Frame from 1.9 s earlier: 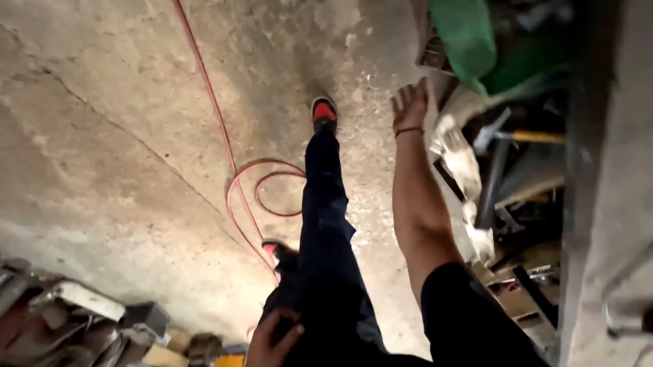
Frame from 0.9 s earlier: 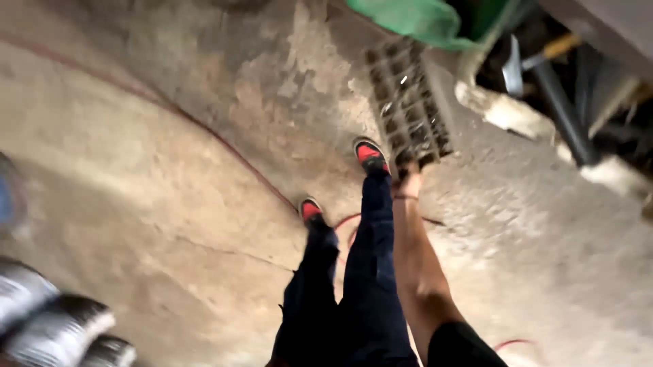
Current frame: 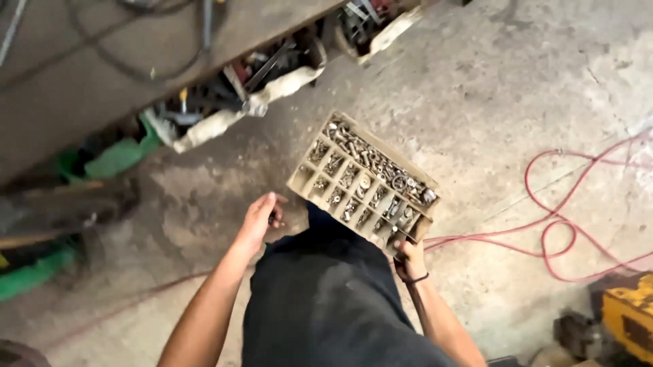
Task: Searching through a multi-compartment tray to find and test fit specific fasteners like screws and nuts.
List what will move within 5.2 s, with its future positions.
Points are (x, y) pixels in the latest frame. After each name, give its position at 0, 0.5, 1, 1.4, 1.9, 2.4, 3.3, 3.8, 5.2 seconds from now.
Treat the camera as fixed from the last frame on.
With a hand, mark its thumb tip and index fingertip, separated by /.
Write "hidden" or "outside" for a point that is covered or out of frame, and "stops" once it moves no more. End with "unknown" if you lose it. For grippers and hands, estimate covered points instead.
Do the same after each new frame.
compartment tray of fasteners: (364, 183) (404, 119) outside outside outside outside outside stops
left hand: (273, 195)/(286, 201) (323, 102)/(327, 104) outside outside outside outside outside outside outside
right hand: (395, 243)/(405, 224) (437, 173)/(447, 151) (475, 54)/(485, 41) outside outside outside outside outside outside

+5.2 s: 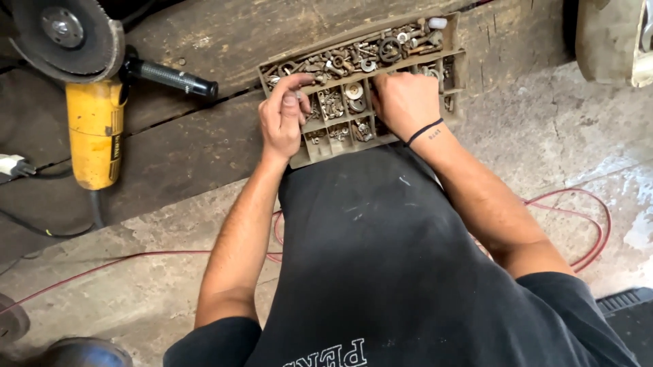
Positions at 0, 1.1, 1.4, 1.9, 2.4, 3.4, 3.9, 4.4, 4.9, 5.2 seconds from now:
short dark bolt: hidden (244, 131) (251, 136) (250, 139) (253, 146) (257, 146) hidden hidden hidden hidden
long rusty bolt: hidden (400, 99) (399, 99) (396, 98) (396, 99) (396, 114) hidden hidden hidden hidden
left hand: (287, 96)/(311, 80) (256, 125)/(259, 118) (264, 126)/(266, 122) (263, 132)/(267, 127) (267, 144)/(272, 141) (268, 143)/(272, 138) (257, 137)/(272, 136) stops
right hand: (375, 95)/(387, 94) (395, 101)/(401, 95) (398, 100)/(399, 95) (395, 100)/(396, 95) (389, 101)/(396, 100) (389, 117)/(398, 117) (452, 125)/(427, 123) (362, 158)/(376, 126) (365, 153)/(374, 136) (343, 169)/(359, 126)

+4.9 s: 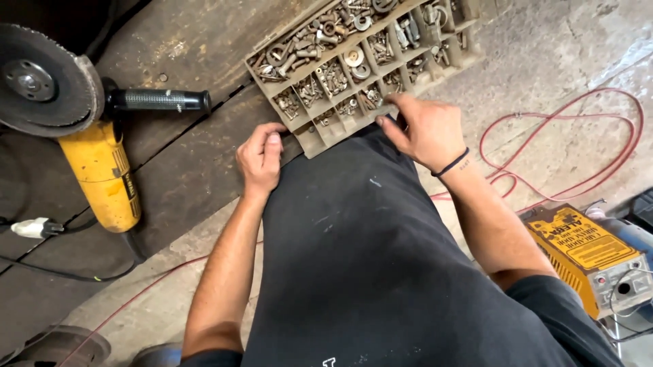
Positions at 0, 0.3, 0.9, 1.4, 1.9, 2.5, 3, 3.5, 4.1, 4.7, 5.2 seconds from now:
short dark bolt: hidden hidden hidden (264, 142) (288, 144) (292, 146) (291, 149) (293, 153) (337, 153) (416, 86) hidden
long rusty bolt: hidden hidden hidden hidden hidden hidden hidden hidden hidden (434, 70) (512, 10)
left hand: (273, 134)/(284, 128) (273, 134)/(283, 129) (273, 135)/(283, 128) (253, 133)/(268, 109) (238, 141)/(290, 103) (236, 137)/(295, 103) (241, 141)/(298, 109) (254, 140)/(307, 117) (345, 157)/(348, 123) (432, 84)/(418, 76) (496, 28)/(493, 33)
right hand: (385, 119)/(390, 98) (365, 143)/(371, 92) (364, 136)/(364, 97) (352, 128)/(365, 95) (353, 118)/(369, 97) (349, 124)/(361, 97) (357, 121)/(365, 93) (356, 114)/(362, 99) (417, 103)/(410, 96) (431, 76)/(426, 60) (513, 20)/(499, 11)

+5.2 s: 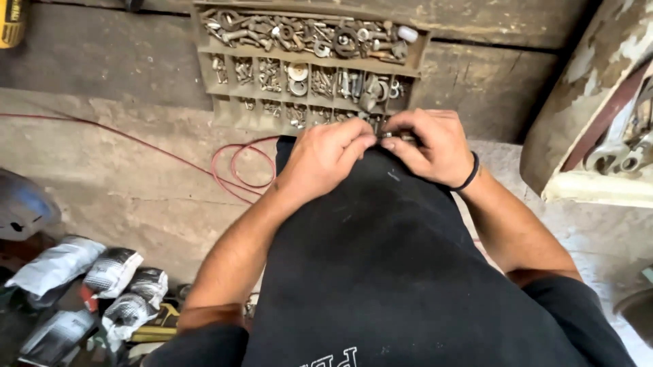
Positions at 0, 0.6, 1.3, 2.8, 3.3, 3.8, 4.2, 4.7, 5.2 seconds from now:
short dark bolt: hidden hidden hidden (321, 128) (320, 137) (320, 139) (320, 138) (318, 135) (317, 144)
long rusty bolt: (389, 135) hidden hidden (341, 140) (348, 136) (351, 136) (352, 133) (363, 127) (363, 132)
left hand: (370, 137)/(372, 139) (398, 134)/(390, 149) (347, 140)/(344, 170) (320, 134)/(325, 124) (319, 142)/(324, 131) (321, 144)/(326, 134) (321, 143)/(326, 133) (321, 141)/(326, 127) (324, 147)/(339, 126)
right hand: (382, 141)/(383, 127) (410, 138)/(413, 133) (365, 154)/(366, 151) (349, 144)/(340, 136) (341, 140)/(339, 124) (345, 141)/(347, 126) (346, 137)/(350, 122) (366, 127)/(370, 118) (358, 134)/(362, 128)

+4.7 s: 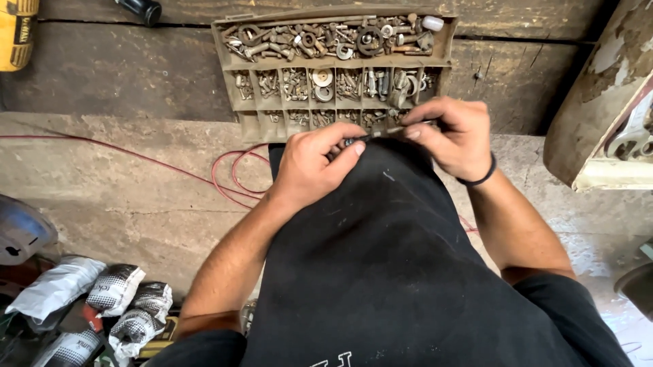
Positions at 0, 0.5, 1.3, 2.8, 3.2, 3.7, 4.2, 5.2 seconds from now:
short dark bolt: (356, 140) (357, 149) (358, 147) (341, 116) (350, 116) (351, 115) (360, 117) (356, 116)
long rusty bolt: (400, 128) (403, 134) (402, 136) (382, 129) (386, 105) (372, 108) (370, 112) (364, 114)
left hand: (360, 146)/(363, 132) (364, 151)/(379, 129) (361, 148)/(378, 131) (341, 128)/(347, 119) (350, 124)/(357, 108) (350, 123)/(354, 115) (356, 131)/(357, 118) (353, 132)/(353, 118)
right hand: (405, 128)/(406, 120) (398, 136)/(401, 130) (397, 142)/(399, 130) (396, 133)/(388, 124) (400, 107)/(387, 87) (369, 115)/(365, 104) (366, 115)/(369, 101) (363, 115)/(359, 104)

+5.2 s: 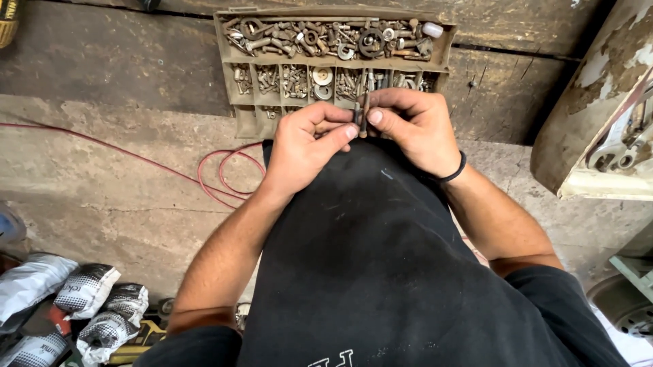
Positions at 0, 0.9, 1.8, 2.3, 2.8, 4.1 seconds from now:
left hand: (353, 129)/(353, 116) (352, 128)/(352, 112) (355, 126)/(352, 108) (358, 123)/(354, 103) stops
right hand: (365, 112)/(361, 102) (369, 113)/(364, 97) (366, 113)/(363, 94) (368, 110)/(366, 89) (371, 108)/(370, 88) (374, 107)/(376, 87)

